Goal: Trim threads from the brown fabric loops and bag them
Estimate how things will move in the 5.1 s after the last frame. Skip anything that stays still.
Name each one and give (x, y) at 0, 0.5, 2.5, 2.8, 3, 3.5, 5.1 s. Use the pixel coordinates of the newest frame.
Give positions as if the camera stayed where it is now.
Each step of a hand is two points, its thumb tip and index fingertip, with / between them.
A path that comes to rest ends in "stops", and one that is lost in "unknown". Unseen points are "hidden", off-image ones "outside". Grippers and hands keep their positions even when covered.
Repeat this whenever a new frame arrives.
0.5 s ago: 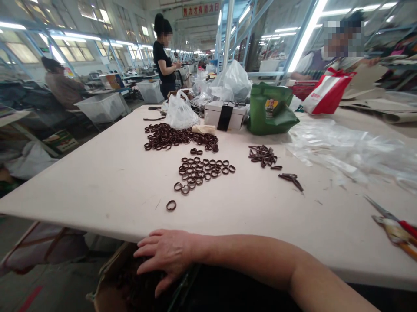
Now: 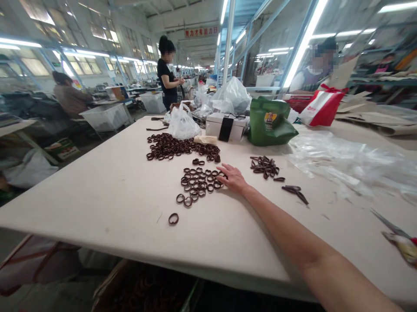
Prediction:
small batch of brown fabric loops: (199, 183) (190, 191) (176, 203) (175, 207) (173, 210) (162, 215) (167, 203)
right hand: (216, 174)/(215, 166) (201, 213)/(196, 204) (179, 211)/(176, 193) (175, 223)/(167, 204) (173, 232)/(165, 215) (146, 293)/(136, 272) (156, 285)/(147, 255)

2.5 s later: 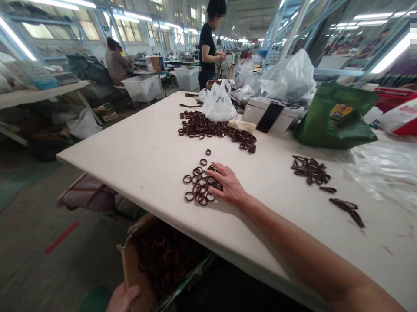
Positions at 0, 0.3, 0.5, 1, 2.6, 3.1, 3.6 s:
open cardboard box: hidden hidden (166, 260) (165, 260) hidden (172, 246) (171, 251)
small batch of brown fabric loops: (203, 183) (201, 185) (199, 188) (190, 189) (198, 180) (198, 180) (191, 189)
right hand: (206, 190)/(205, 173) (200, 200)/(195, 181) (198, 208)/(192, 190) (172, 249)/(164, 229) (184, 247)/(177, 220) unknown

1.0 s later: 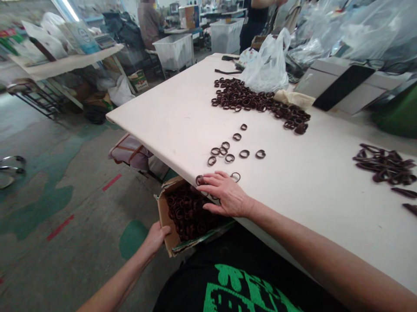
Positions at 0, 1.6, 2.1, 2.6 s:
open cardboard box: (191, 216) hidden (197, 207) (197, 211)
small batch of brown fabric loops: (223, 161) (233, 153) (233, 153) (225, 161)
right hand: (203, 208)/(196, 191) (217, 209)/(211, 185) unknown

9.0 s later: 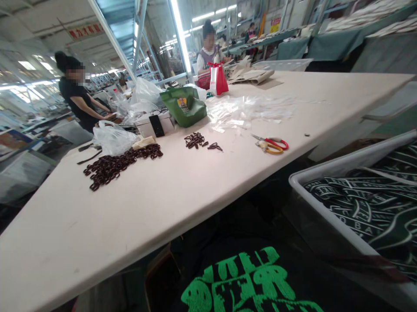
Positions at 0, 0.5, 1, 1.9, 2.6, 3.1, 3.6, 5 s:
large pile of brown fabric loops: (119, 165) (119, 165) (119, 165) (132, 164) (140, 173) (143, 176) (138, 174) (150, 190)
cream fabric roll: (144, 143) (144, 143) (144, 143) (144, 143) (142, 145) (158, 142) (157, 139) (160, 139)

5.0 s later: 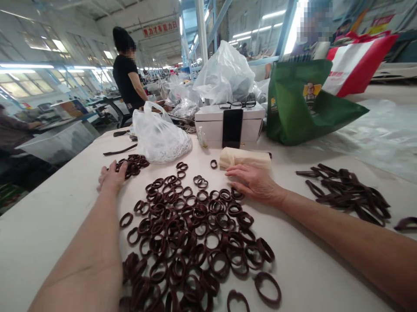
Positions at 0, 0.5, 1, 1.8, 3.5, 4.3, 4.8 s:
large pile of brown fabric loops: (186, 236) (183, 235) (183, 233) (182, 231) (181, 277) (193, 272) (176, 270)
left hand: (126, 163)/(114, 163) (136, 181)/(139, 174) unknown
right hand: (231, 183)/(225, 177) (231, 182)/(226, 178) (231, 181)/(226, 178) (228, 192)/(218, 180) (256, 233)/(241, 218) (258, 227)/(243, 218) (257, 225)/(243, 219)

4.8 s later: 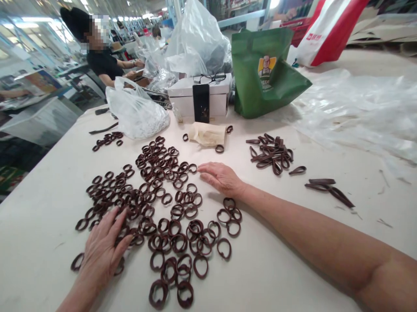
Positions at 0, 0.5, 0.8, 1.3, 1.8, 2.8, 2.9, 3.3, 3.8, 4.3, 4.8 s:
large pile of brown fabric loops: (153, 206) (150, 214) (148, 218) stops
single brown fabric loop: hidden hidden (157, 294) (157, 294) (151, 299) (138, 266) (135, 280) outside outside outside outside
left hand: (124, 232)/(122, 209) (172, 282)/(170, 243) (118, 280)/(110, 250) outside/(142, 273) outside/(156, 301) (144, 264)/(139, 260) (142, 278)/(138, 271) outside/(174, 311) outside outside outside
right hand: (200, 175)/(196, 174) (200, 176)/(196, 174) (200, 176)/(196, 174) (200, 176)/(196, 175) (200, 176)/(196, 175) (204, 171)/(199, 168) (203, 175)/(197, 173) outside outside outside outside

